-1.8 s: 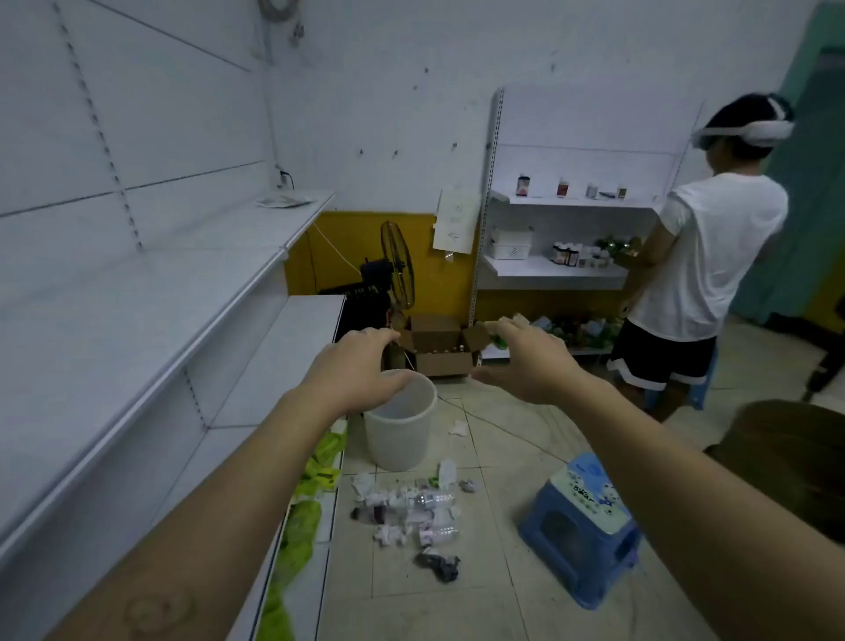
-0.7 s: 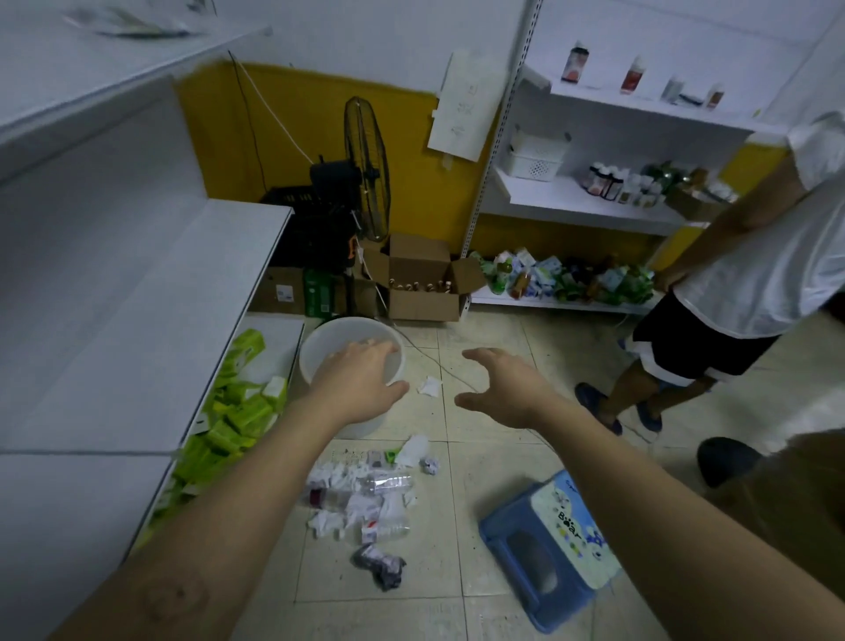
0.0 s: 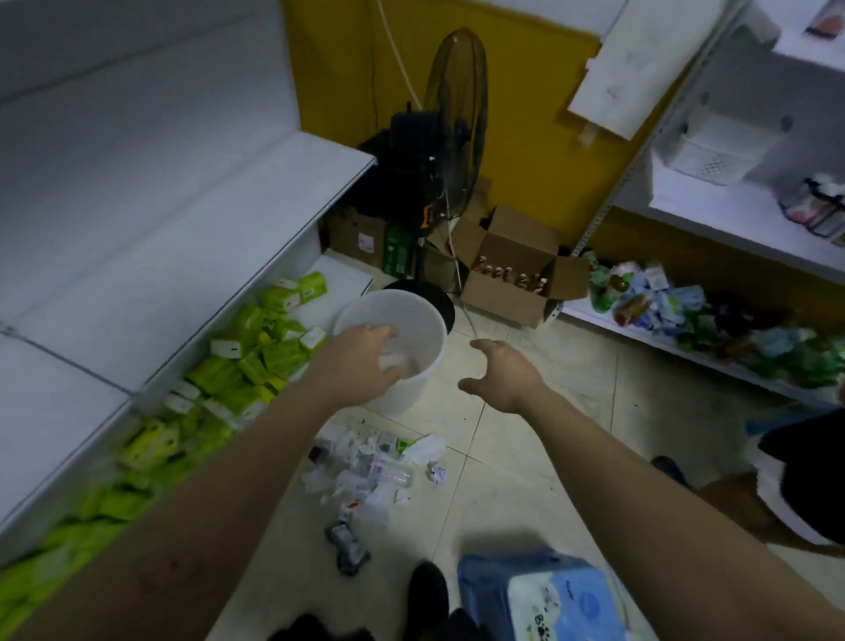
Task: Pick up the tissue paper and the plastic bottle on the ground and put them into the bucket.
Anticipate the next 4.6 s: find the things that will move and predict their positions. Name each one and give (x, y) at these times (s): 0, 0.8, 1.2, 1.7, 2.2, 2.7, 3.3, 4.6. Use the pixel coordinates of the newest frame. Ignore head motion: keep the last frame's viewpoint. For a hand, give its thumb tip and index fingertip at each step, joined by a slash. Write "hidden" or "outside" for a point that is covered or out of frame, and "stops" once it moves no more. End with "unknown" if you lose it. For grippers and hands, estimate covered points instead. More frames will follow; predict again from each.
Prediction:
white tissue: (476, 387) (476, 387) (476, 387) (476, 387) (476, 387) (474, 394) (449, 421) (440, 356)
white tissue: (424, 449) (424, 449) (424, 449) (424, 449) (424, 449) (438, 456) (425, 443) (398, 369)
left hand: (405, 365)/(396, 326) (412, 362)/(400, 331) (466, 346)/(447, 333) (455, 416)/(445, 409) (432, 451)/(421, 439) (427, 462)/(421, 454) (418, 438)/(419, 436) (400, 371)/(402, 373)
right hand: (457, 383)/(474, 340) (459, 368)/(467, 333) (492, 348)/(490, 329) (482, 408)/(481, 393) (473, 409)/(477, 390) (467, 413)/(469, 404) (458, 423)/(453, 422) (442, 353)/(445, 361)

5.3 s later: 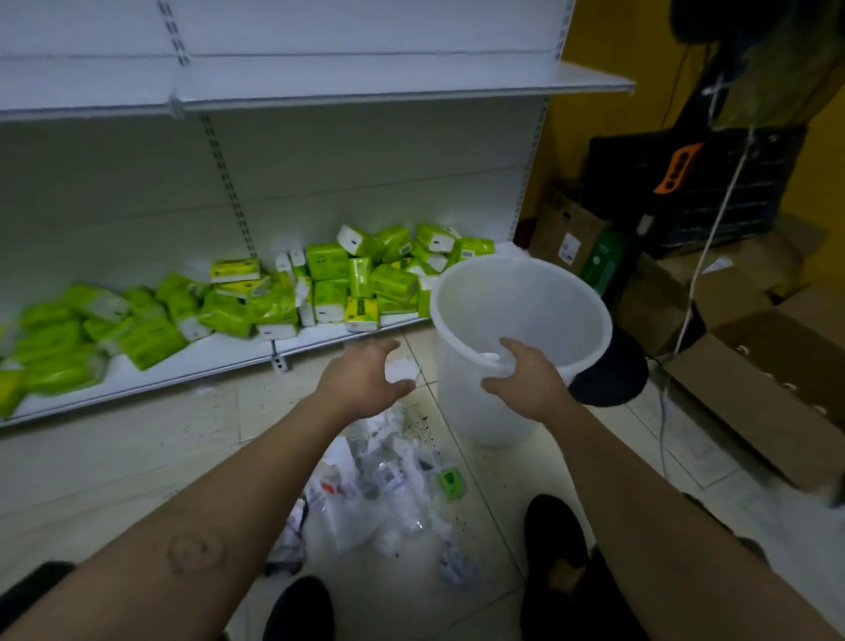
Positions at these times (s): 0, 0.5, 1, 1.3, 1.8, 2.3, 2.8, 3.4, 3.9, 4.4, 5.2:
white tissue: hidden hidden (339, 375) (339, 375) (339, 375) (329, 379) (333, 396) (338, 322) (434, 287) (508, 302) hidden
small white tissue wad: (360, 347) (360, 347) (360, 347) (360, 347) (360, 347) hidden hidden (389, 328) (503, 305) (558, 323) hidden
left hand: (415, 380)/(397, 336) (327, 463)/(299, 404) (301, 442)/(280, 405) (307, 400)/(293, 380) (343, 380)/(339, 367) (333, 385)/(329, 389) (334, 398)/(328, 409) (339, 327)/(328, 329) (411, 288)/(415, 308) (496, 307)/(482, 288) (359, 404)/(344, 378)
right hand: (480, 382)/(502, 339) (410, 448)/(428, 386) (370, 436)/(385, 392) (365, 398)/(379, 374) (361, 366)/(365, 355) (341, 360)/(346, 345) (348, 394)/(357, 405) (394, 323)/(397, 328) (506, 307)/(505, 318) (544, 323)/(553, 311) (407, 412)/(412, 381)

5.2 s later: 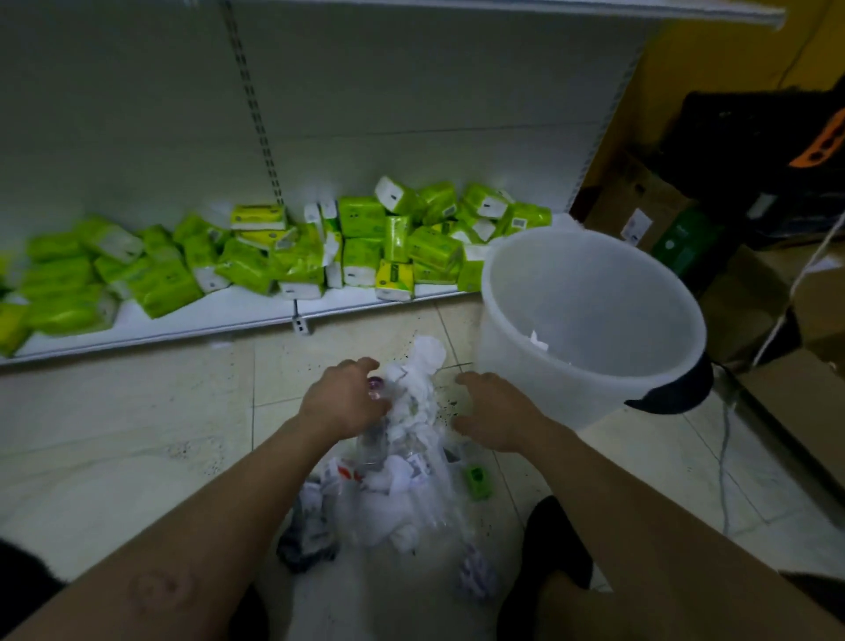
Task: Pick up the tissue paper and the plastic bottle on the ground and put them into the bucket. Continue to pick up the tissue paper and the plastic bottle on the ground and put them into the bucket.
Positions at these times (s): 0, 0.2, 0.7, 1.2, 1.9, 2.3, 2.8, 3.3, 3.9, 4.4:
plastic bottle with purple cap: (374, 423) (374, 423) (374, 423) (368, 412) (372, 370) (401, 305) (542, 290) (583, 350) hidden hidden
white tissue: hidden hidden (416, 408) (416, 419) (419, 414) (500, 340) (626, 338) hidden hidden hidden
left hand: (392, 398)/(375, 362) (373, 418)/(359, 396) (380, 427)/(379, 417) (383, 444)/(363, 418) (385, 413)/(361, 372) (409, 372)/(384, 305) (531, 334)/(519, 291) (545, 335)/(533, 299) (405, 437)/(384, 382) (353, 471)/(332, 435)
right hand: (449, 415)/(456, 376) (420, 436)/(429, 411) (411, 414)/(420, 399) (404, 426)/(423, 415) (432, 413)/(431, 414) (501, 348)/(500, 338) (627, 346)/(619, 344) (606, 351)/(622, 323) (495, 449)/(503, 392) (458, 489)/(466, 460)

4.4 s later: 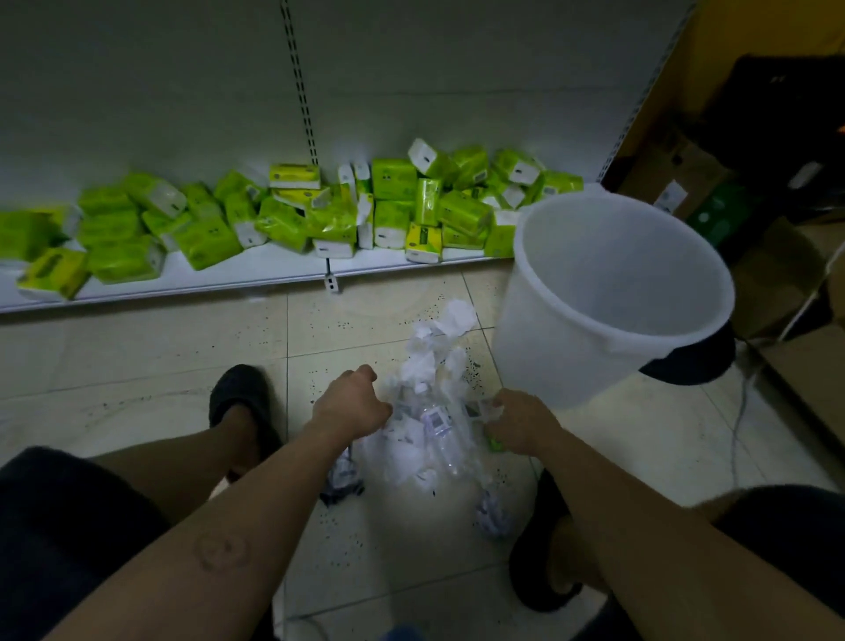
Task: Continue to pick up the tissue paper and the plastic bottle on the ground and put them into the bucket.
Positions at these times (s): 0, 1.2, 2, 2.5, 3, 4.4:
plastic bottle with red label: (374, 449) (369, 390) (552, 260) (604, 291) hidden hidden
white tissue: hidden (498, 413) (638, 278) hidden hidden hidden
left hand: (391, 406)/(371, 376) (391, 390)/(354, 386) (585, 245)/(536, 234) (592, 269)/(564, 247) (448, 335)/(428, 305) (403, 410)/(397, 411)
right hand: (486, 428)/(492, 406) (499, 410)/(497, 410) (637, 271)/(641, 288) (619, 298)/(647, 266) (496, 346)/(507, 308) (427, 458)/(450, 438)

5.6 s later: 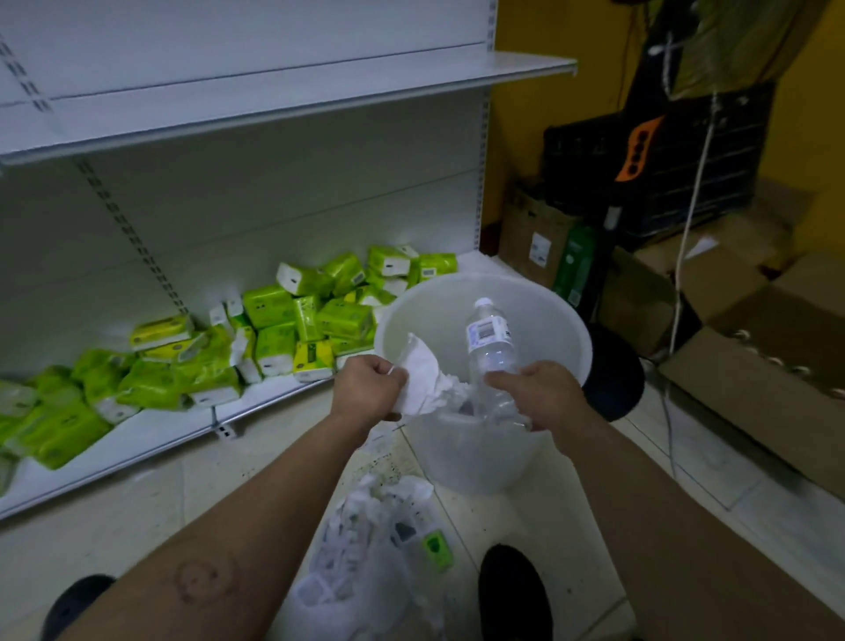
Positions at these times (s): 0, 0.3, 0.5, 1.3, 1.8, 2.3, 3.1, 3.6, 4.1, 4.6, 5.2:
plastic bottle with white label: (491, 354) (497, 384) hidden hidden hidden hidden hidden hidden hidden hidden hidden
white tissue: (417, 378) (465, 380) (465, 380) hidden hidden hidden hidden hidden hidden hidden hidden
white tissue: (361, 424) (361, 424) (361, 424) (361, 424) (361, 424) (366, 409) (347, 447) (357, 434) (325, 473) (311, 405) (488, 366)
small white tissue: (368, 423) (368, 423) (368, 423) (368, 423) (368, 423) (368, 423) (335, 482) (309, 499) (280, 517) (272, 425) (409, 384)
left hand: (403, 370)/(397, 383) (450, 357)/(425, 352) (449, 382)/(419, 355) (267, 503)/(249, 466) (319, 463)/(311, 447) (350, 458)/(349, 440) (333, 484)/(330, 465) (324, 494)/(320, 476) (280, 513)/(276, 522) (270, 420)/(261, 430) (405, 387)/(398, 391)
right hand: (484, 374)/(502, 386) (509, 363)/(518, 371) (493, 376)/(511, 364) (337, 522)/(358, 475) (362, 461)/(374, 449) (361, 439)/(371, 444) (350, 469)/(352, 475) (360, 439)/(361, 436) (339, 466)/(339, 465) (340, 406)/(326, 409) (506, 373)/(497, 371)

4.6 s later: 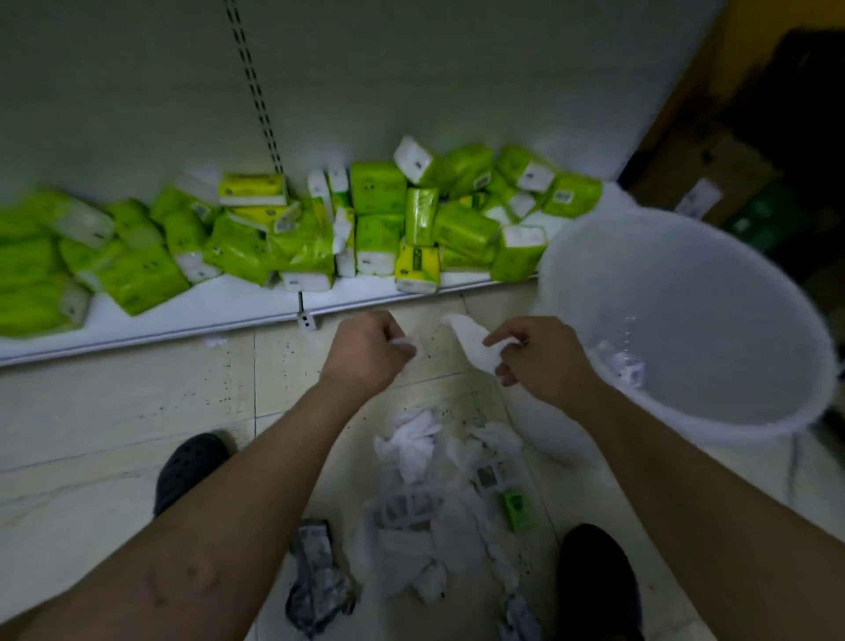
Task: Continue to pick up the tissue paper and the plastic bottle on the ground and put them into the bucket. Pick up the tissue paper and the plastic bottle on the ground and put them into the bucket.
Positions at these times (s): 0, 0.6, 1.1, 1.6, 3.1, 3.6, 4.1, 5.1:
white tissue: (474, 341) (760, 364) (746, 364) hidden hidden hidden hidden hidden
small white tissue: (404, 346) (630, 355) hidden hidden hidden hidden hidden hidden
crumpled dark wrapper with white label: (317, 578) (317, 578) (317, 578) (317, 578) (323, 580) (381, 513) (577, 408) (683, 392)
crumpled paper ball: (519, 617) (519, 617) (519, 617) (519, 617) (502, 631) (562, 556) (689, 397) hidden
left hand: (410, 343)/(401, 353) (652, 366)/(644, 370) (686, 378)/(636, 326) (525, 511)/(494, 448) (349, 594)/(337, 582) (388, 515)/(365, 460) (551, 374)/(556, 341) (572, 433)/(539, 368)
right hand: (507, 351)/(486, 349) (797, 384)/(783, 378) (771, 393)/(774, 347) (650, 488)/(644, 427) (495, 632)/(503, 615) (495, 568)/(491, 545) (703, 386)/(709, 373) (683, 417)/(680, 378)

